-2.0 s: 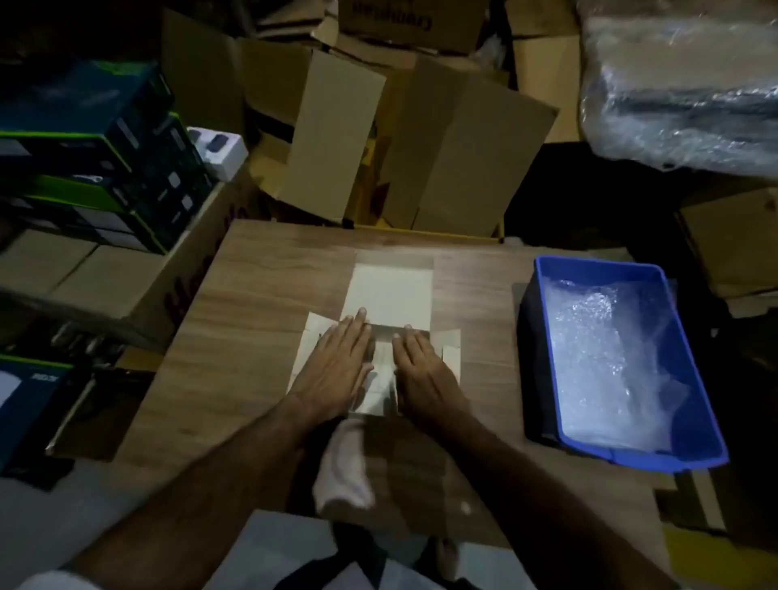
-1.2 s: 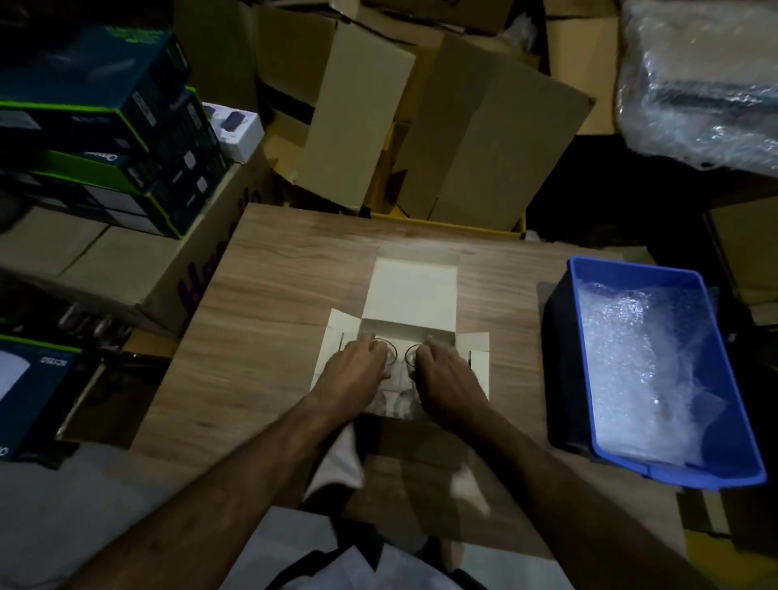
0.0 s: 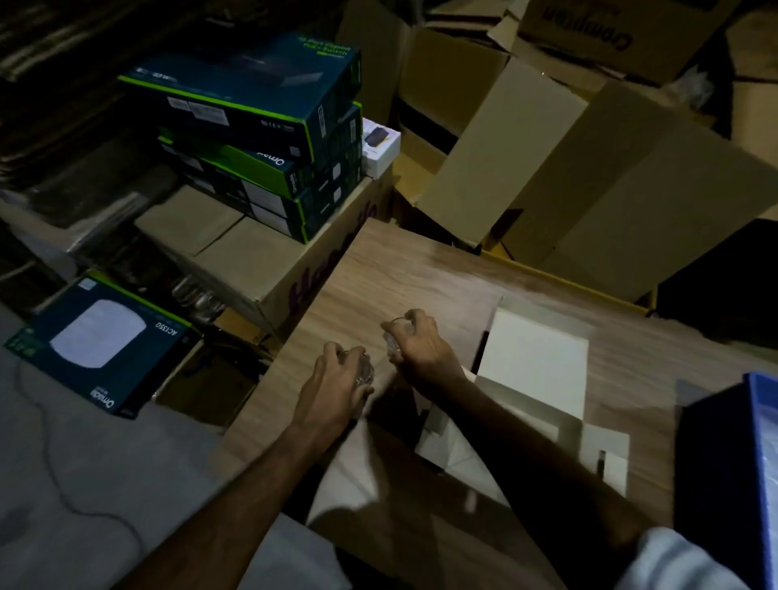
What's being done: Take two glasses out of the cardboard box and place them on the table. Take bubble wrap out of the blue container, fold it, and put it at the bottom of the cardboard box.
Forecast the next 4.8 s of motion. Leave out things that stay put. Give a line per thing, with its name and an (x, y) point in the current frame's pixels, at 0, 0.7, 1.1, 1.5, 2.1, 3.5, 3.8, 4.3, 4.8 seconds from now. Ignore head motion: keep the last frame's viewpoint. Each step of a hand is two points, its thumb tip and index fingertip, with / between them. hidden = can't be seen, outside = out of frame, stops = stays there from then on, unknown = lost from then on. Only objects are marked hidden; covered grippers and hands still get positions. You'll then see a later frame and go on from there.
bubble wrap sheet: (770, 474) (770, 474) (770, 474) (770, 474) (768, 504) (702, 475) (680, 426) (549, 431) (557, 448)
left hand: (372, 386)/(364, 349) (463, 379)/(457, 327) (676, 464)/(688, 406) outside (761, 521)/outside (758, 472)/(772, 429) (638, 398)/(646, 404) (514, 383)/(482, 340) (530, 460)/(521, 422)
right hand: (395, 358)/(388, 325) (503, 364)/(515, 325) (749, 491)/(773, 448) outside outside/(771, 551) outside outside (684, 482)/(739, 433) (645, 505)/(664, 444)

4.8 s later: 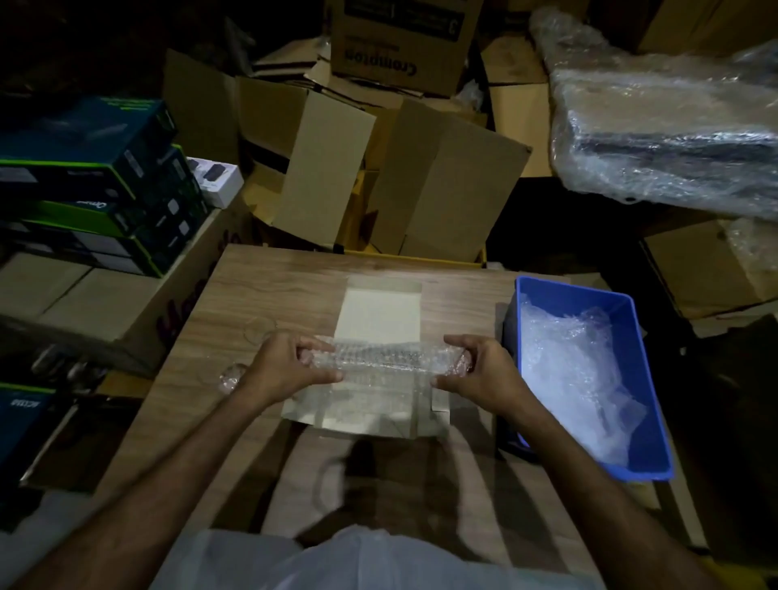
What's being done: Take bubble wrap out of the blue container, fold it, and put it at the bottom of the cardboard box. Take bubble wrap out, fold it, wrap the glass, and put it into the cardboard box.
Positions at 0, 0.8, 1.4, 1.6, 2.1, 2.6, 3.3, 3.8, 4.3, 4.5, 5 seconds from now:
bubble wrap sheet: (383, 371) (371, 378) (386, 378) (386, 374) (372, 384) (370, 385) (369, 400) (367, 399) stops
left hand: (344, 377)/(336, 354) (371, 357)/(370, 343) (366, 367)/(361, 351) (357, 357)/(338, 325) (351, 396)/(353, 370) (348, 366)/(337, 338) (355, 400)/(364, 376) (348, 398)/(356, 367) (424, 378)/(421, 337) (494, 377)/(491, 341) (544, 387)/(545, 346)
right hand: (430, 382)/(442, 338) (419, 354)/(396, 356) (401, 389)/(411, 339) (407, 373)/(443, 326) (388, 389)/(393, 383) (390, 376)/(412, 350) (383, 417)/(382, 395) (384, 410)/(382, 379) (452, 379)/(462, 341) (524, 385)/(542, 349) (562, 439)/(557, 397)

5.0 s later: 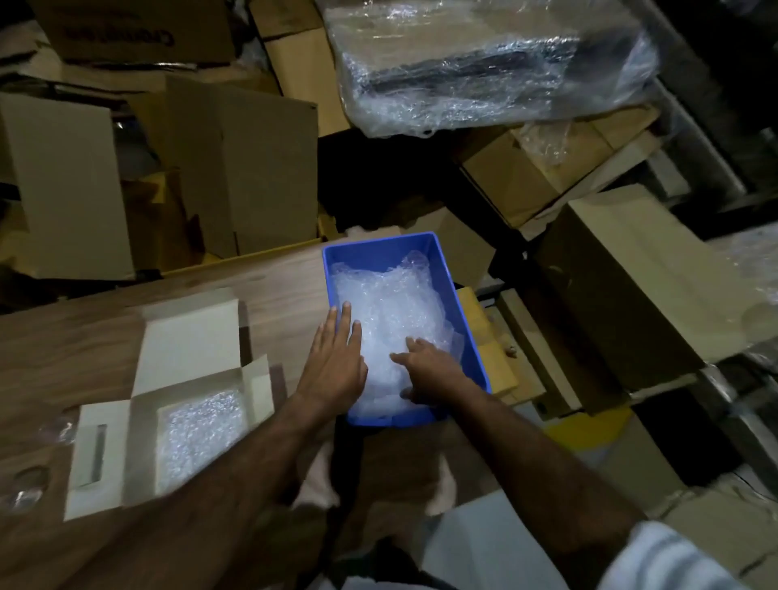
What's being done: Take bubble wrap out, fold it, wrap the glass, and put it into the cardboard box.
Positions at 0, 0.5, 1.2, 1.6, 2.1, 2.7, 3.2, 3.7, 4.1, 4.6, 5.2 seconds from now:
bubble wrap sheet: (395, 328) (389, 330) (293, 328) (208, 374) (177, 452) (153, 440) (162, 434) (186, 439) (203, 428) (203, 427) (213, 429)
left hand: (365, 355)/(357, 313) (362, 363)/(361, 307) (255, 361)/(276, 325) (130, 362)/(147, 366) (90, 402)/(106, 413) (63, 444)/(65, 440) (75, 444)/(49, 408) (137, 474)/(121, 415) (156, 464)/(140, 421) (168, 464)/(175, 414) (174, 454)/(174, 407)
right hand: (404, 395)/(395, 355) (415, 349)/(406, 333) (367, 339)/(353, 327) (241, 296)/(247, 336) (189, 403)/(220, 345) (194, 424)/(202, 398) (172, 410)/(218, 365) (217, 436)/(221, 392) (246, 447)/(240, 425) (206, 439)/(202, 402) (220, 441)/(222, 400)

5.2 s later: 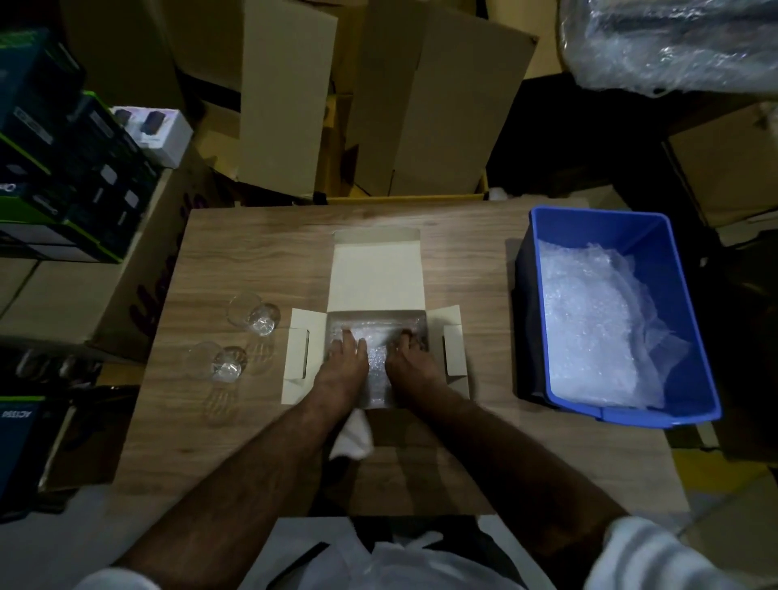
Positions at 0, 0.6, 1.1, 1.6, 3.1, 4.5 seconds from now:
bubble wrap sheet: (599, 324) (599, 324) (599, 324) (604, 320) (458, 296) (386, 351)
left hand: (354, 373)/(356, 331) (464, 344)/(452, 297) (567, 331)/(566, 282) (555, 332)/(560, 282) (409, 229)/(419, 253) (320, 324)/(332, 317)
right hand: (395, 373)/(399, 336) (504, 343)/(514, 301) (594, 395)/(600, 332) (603, 360)/(585, 354) (507, 296)/(505, 274) (444, 307)/(439, 318)

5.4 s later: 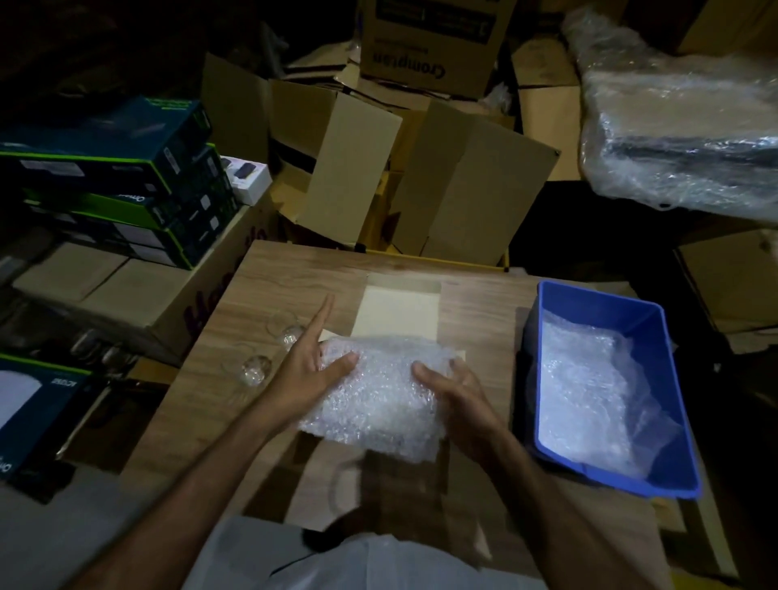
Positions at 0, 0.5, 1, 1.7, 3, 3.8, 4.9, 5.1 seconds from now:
clear drinking glass: (287, 332) (287, 332) (287, 332) (287, 332) (279, 328) (313, 309) (385, 358) (387, 366)
bubble wrap sheet: (381, 392) (375, 385) (380, 378) (378, 393) (316, 331) (319, 296) (382, 352) (385, 360)
left hand: (361, 357)/(338, 296) (347, 377)/(342, 372) (361, 375)/(360, 365) (335, 371)/(352, 378) (273, 339)/(266, 305) (303, 322)/(299, 273) (394, 384)/(377, 345) (392, 392)/(379, 354)
right hand: (407, 374)/(413, 346) (406, 370)/(414, 367) (400, 364)/(388, 361) (400, 371)/(387, 377) (326, 332)/(325, 321) (332, 298)/(327, 285) (393, 366)/(381, 361) (398, 372)/(385, 363)

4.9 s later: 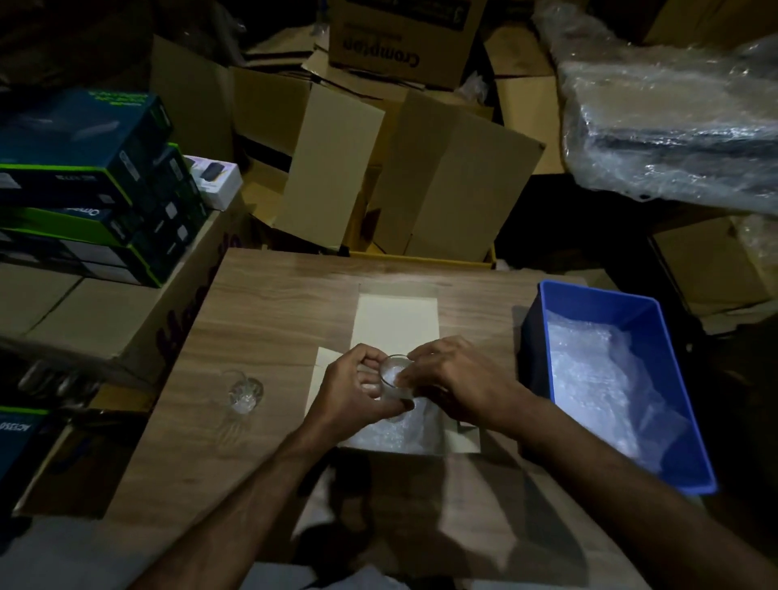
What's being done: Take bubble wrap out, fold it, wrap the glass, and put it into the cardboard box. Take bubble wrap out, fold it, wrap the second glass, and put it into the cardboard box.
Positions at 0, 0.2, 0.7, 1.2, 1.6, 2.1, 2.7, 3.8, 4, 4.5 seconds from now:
clear drinking glass: (395, 377) (396, 384) (412, 413) (411, 417) (420, 414) (431, 411) (431, 411) (431, 411) hidden hidden
bubble wrap sheet: (396, 375) (397, 380) (411, 414) (410, 417) (420, 414) (431, 411) (431, 411) (431, 411) hidden hidden
bubble wrap sheet: (604, 383) (604, 383) (604, 383) (604, 383) (604, 383) (604, 383) (601, 385) (610, 372) (530, 380) (412, 410)
left hand: (411, 408)/(387, 365) (408, 415)/(389, 373) (369, 414)/(364, 363) (375, 411)/(367, 363) (455, 386)/(449, 342) (574, 402)/(560, 367) (569, 390)/(579, 345) (572, 339)/(583, 329) (466, 327)/(488, 338) (376, 388)/(388, 394)
right hand: (411, 390)/(397, 385) (413, 393)/(398, 384) (417, 393)/(406, 388) (410, 395)/(414, 373) (497, 381)/(505, 348) (592, 448)/(597, 398) (609, 414)/(592, 396) (650, 360)/(634, 357) (588, 307)/(552, 329) (431, 386)/(453, 371)

